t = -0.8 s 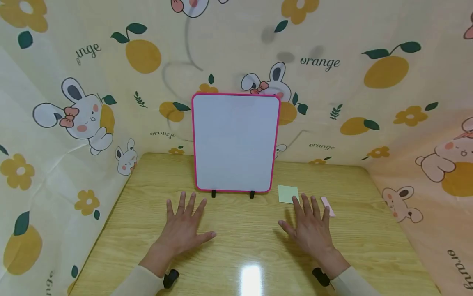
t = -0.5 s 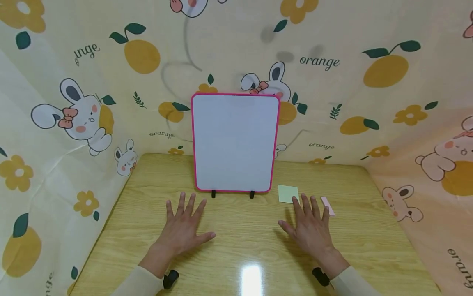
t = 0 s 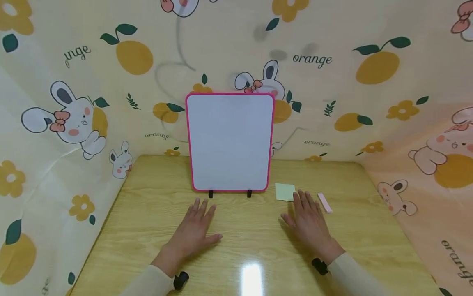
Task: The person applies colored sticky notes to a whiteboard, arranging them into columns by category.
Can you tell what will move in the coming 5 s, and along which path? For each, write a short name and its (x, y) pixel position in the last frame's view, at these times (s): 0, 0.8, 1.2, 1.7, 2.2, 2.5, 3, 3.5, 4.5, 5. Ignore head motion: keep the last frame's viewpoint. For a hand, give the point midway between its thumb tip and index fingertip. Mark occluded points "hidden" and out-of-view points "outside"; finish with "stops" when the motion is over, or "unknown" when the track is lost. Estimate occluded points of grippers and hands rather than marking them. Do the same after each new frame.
green sticky note pad: (285, 192) (281, 199) (259, 212) (235, 219) (232, 221) stops
left hand: (222, 219) (237, 227) (233, 228) stops
right hand: (293, 203) (285, 212) (266, 226) (243, 233) (243, 236) (243, 227) (244, 228) (244, 227) (246, 226) (249, 227)

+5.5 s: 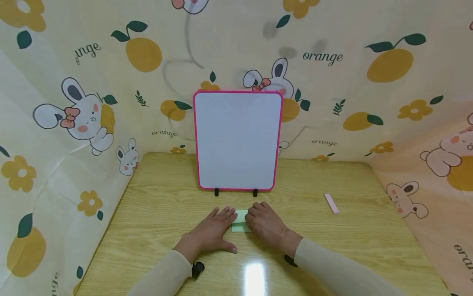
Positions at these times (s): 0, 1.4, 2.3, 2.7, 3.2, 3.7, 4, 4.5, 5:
green sticky note: (241, 216) (242, 214) (243, 207) (244, 204) (250, 188) (254, 163) (251, 160) (238, 144) (218, 134)
left hand: (242, 231) (238, 238) (244, 243) unknown
right hand: (255, 221) (256, 219) (256, 202) (258, 198) (264, 190) (267, 168) (265, 166) (251, 150) (231, 138)

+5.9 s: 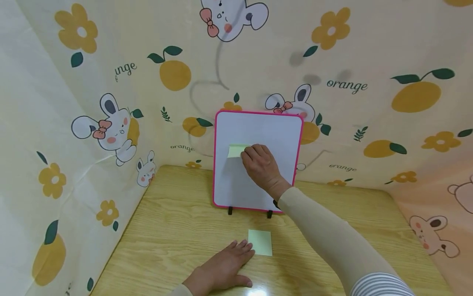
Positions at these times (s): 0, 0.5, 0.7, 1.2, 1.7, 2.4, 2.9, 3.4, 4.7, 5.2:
right hand: (249, 156) (246, 160) (245, 163) (246, 158) (249, 159) (251, 163) (251, 165) (243, 160) (242, 160) (250, 177)

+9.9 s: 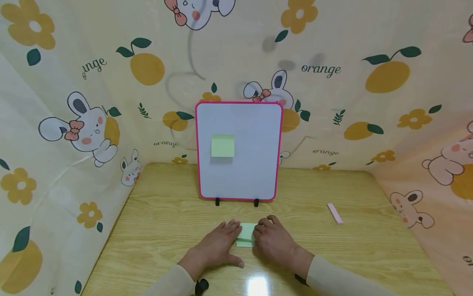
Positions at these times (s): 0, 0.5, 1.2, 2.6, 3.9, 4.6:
green sticky note: (247, 232) (246, 232) (246, 230) (245, 232) (246, 218) (237, 178)
right hand: (260, 239) (259, 238) (261, 236) (262, 237) (263, 212) (253, 184)

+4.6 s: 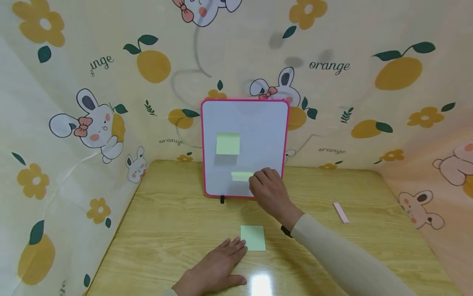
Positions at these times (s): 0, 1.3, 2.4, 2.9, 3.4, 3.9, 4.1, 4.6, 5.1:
green sticky note: (242, 176) (225, 166) (226, 172) stops
left hand: (251, 262) (251, 264) (250, 264) (250, 266) (237, 236) (222, 188) (224, 183) (223, 178) (224, 177)
right hand: (259, 183) (240, 172) (233, 180) (234, 188) (235, 187) (234, 187) (234, 188) (234, 181) (242, 178)

